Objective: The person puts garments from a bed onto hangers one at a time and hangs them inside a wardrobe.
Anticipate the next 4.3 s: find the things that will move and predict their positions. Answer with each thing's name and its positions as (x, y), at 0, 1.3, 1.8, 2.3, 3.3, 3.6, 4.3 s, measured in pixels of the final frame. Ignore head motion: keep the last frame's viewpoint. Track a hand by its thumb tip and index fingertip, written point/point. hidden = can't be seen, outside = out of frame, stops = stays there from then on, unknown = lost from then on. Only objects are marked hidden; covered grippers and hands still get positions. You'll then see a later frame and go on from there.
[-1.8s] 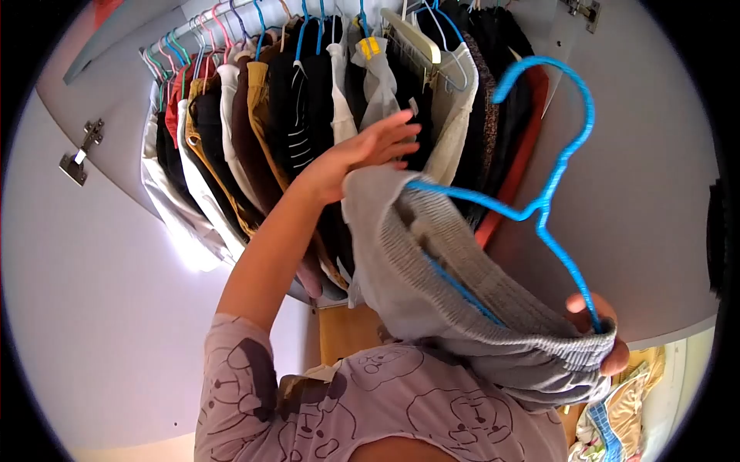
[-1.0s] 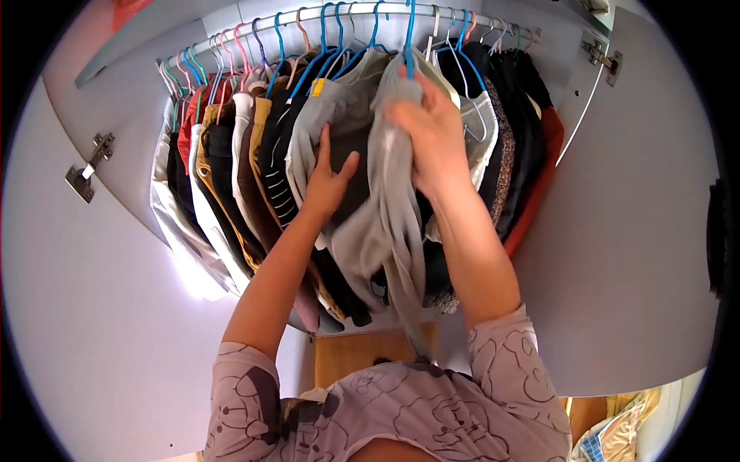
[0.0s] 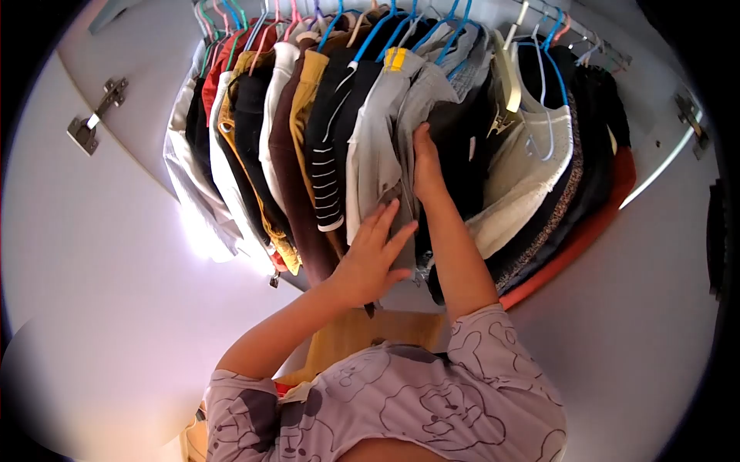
left hand: (404, 270)/(415, 222) (335, 450)/(329, 447) outside outside outside outside outside
right hand: (428, 126)/(410, 124) (328, 416)/(326, 411) (348, 447)/(345, 441) (342, 460)/(344, 454) outside outside outside

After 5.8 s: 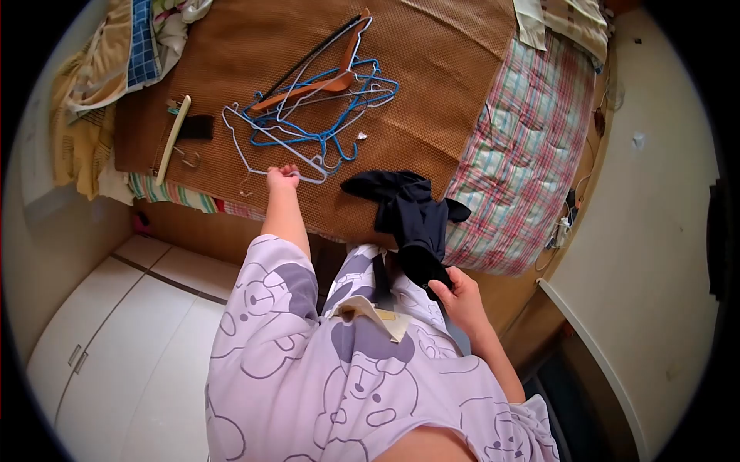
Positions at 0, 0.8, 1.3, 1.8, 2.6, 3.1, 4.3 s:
black shirt: (413, 219) (517, 287) (553, 386) (579, 381) (566, 354) (567, 337) (552, 372)
pale blue-grey wire hanger: (268, 154) (518, 290) (553, 394) (612, 407) (587, 370) (595, 361) (586, 346)
left hand: (270, 166)/(277, 168) (410, 269)/(415, 265) (595, 367)/(602, 359) (559, 357)/(571, 330) (572, 299)/(580, 296) (616, 307)/(610, 307) (592, 375)/(607, 375)
right hand: (432, 284)/(440, 285) (594, 292)/(574, 282) (568, 392)/(559, 374) (609, 420)/(603, 409) (603, 375)/(593, 369) (593, 379)/(606, 371) (582, 353)/(584, 342)

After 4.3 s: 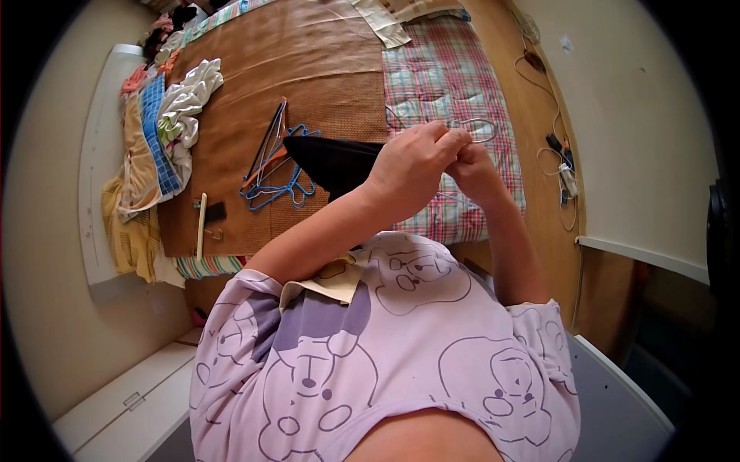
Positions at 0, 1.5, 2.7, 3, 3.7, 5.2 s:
black shirt: (341, 164) (354, 133) (377, 129) (367, 130) (386, 127) (417, 107)
pale blue-grey wire hanger: (399, 141) (441, 162) (458, 160) (436, 152) (435, 136) (503, 150)
left hand: (445, 155)/(463, 139) (328, 79)/(329, 76) (351, 75)/(347, 63) (340, 71)/(331, 68) (386, 80)/(377, 77) (363, 36)/(361, 18)
right hand: (431, 157)/(426, 148) (471, 167)/(464, 155) (473, 146)/(467, 132) (464, 161)/(456, 147) (460, 143)/(451, 133) (525, 160)/(524, 149)

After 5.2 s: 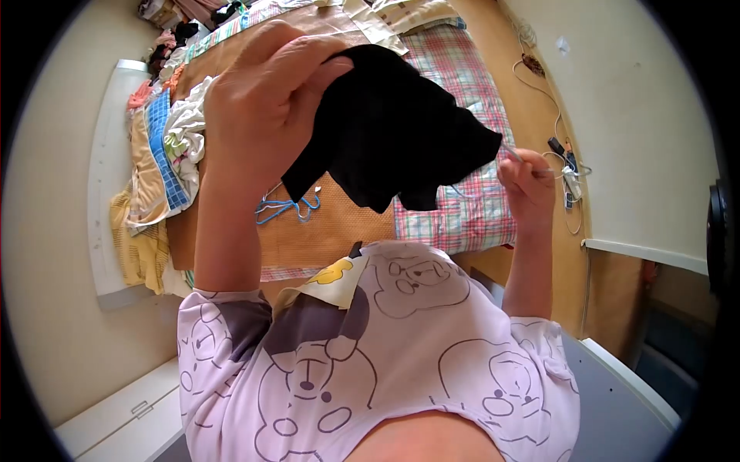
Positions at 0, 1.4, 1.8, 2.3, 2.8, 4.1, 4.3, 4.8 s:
black shirt: (393, 127) (418, 162) (401, 173) (392, 175) (396, 187) (401, 161) (396, 160) (386, 180)
pale blue-grey wire hanger: (491, 159) (456, 139) (452, 153) (469, 158) (448, 170) (442, 120) (435, 119) (418, 120)
left hand: (339, 64)/(335, 47) (416, 128)/(422, 117) (416, 146)/(415, 139) (380, 144)/(381, 128) (371, 177)/(379, 163) (391, 142)/(387, 127) (380, 140)/(377, 124) (355, 125)/(352, 110)
right hand: (514, 168)/(511, 157) (476, 146)/(466, 132) (475, 155)/(467, 142) (506, 149)/(511, 142) (479, 167)/(484, 158) (411, 164)/(435, 137) (409, 170)/(425, 155) (423, 208)/(437, 200)

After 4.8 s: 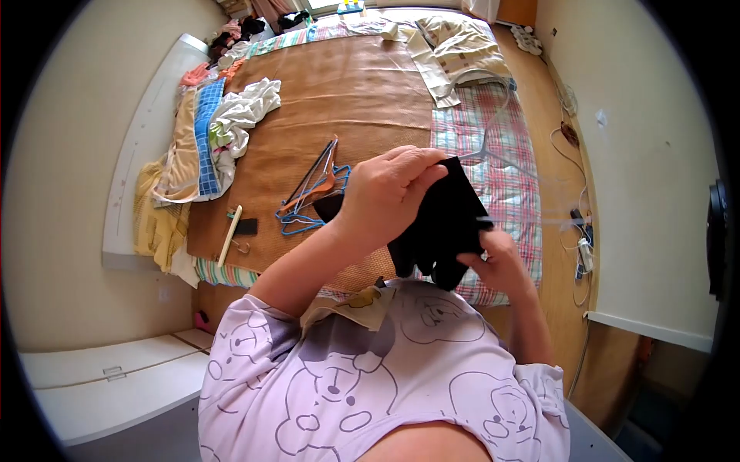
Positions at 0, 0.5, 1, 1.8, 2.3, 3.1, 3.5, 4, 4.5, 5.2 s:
black shirt: (442, 222) (454, 212) (472, 221) (471, 215) (507, 255) (545, 386) (558, 449) (583, 456) (568, 445) (513, 445)
pale blue-grey wire hanger: (486, 179) (438, 166) (475, 193) (542, 206) (550, 265) (584, 364) (614, 441) hidden hidden (540, 443)
left hand: (435, 170)/(435, 158) (396, 171)/(401, 159) (439, 194)/(445, 184) (338, 145)/(333, 141) (437, 182)/(437, 127) (545, 291)/(551, 287) (593, 367)/(623, 341) (556, 378)/(571, 362) (551, 324)/(538, 339) (535, 411)/(551, 422)
right hand: (461, 253)/(475, 248) (531, 237)/(546, 235) (542, 209)/(555, 197) (572, 257)/(577, 261) (549, 332)/(560, 328) (556, 450)/(567, 453) outside unknown

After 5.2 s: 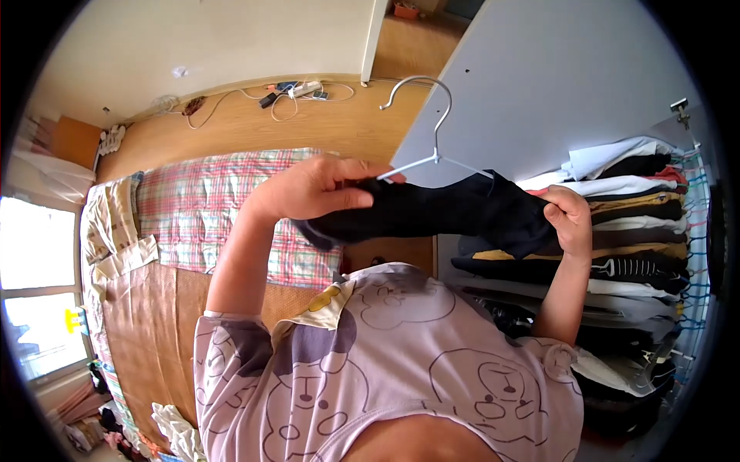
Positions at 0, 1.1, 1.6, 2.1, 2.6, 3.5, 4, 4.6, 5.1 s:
black shirt: (437, 210) (427, 230) (423, 218) (439, 207) (429, 199) (347, 214) (348, 221) (320, 237) (309, 249)
pale blue-grey wire hanger: (437, 167) (450, 228) (467, 208) (474, 193) (466, 186) (432, 172) (384, 186) (337, 224) (325, 232)
left hand: (372, 202)/(394, 168) (420, 256)/(409, 244) (397, 252)/(366, 236) (361, 213)/(365, 205) (359, 203)/(375, 191) (221, 229)/(223, 217) (283, 229)/(252, 215) (294, 232)/(256, 220) (274, 248)/(238, 228)
right hand: (544, 206)/(542, 198) (452, 229)/(458, 223) (480, 197)/(484, 202) (493, 186)/(495, 189) (482, 182)/(486, 185) (451, 159)/(456, 172) (398, 179)/(403, 182) (356, 225)/(359, 222) (345, 231)/(347, 228)

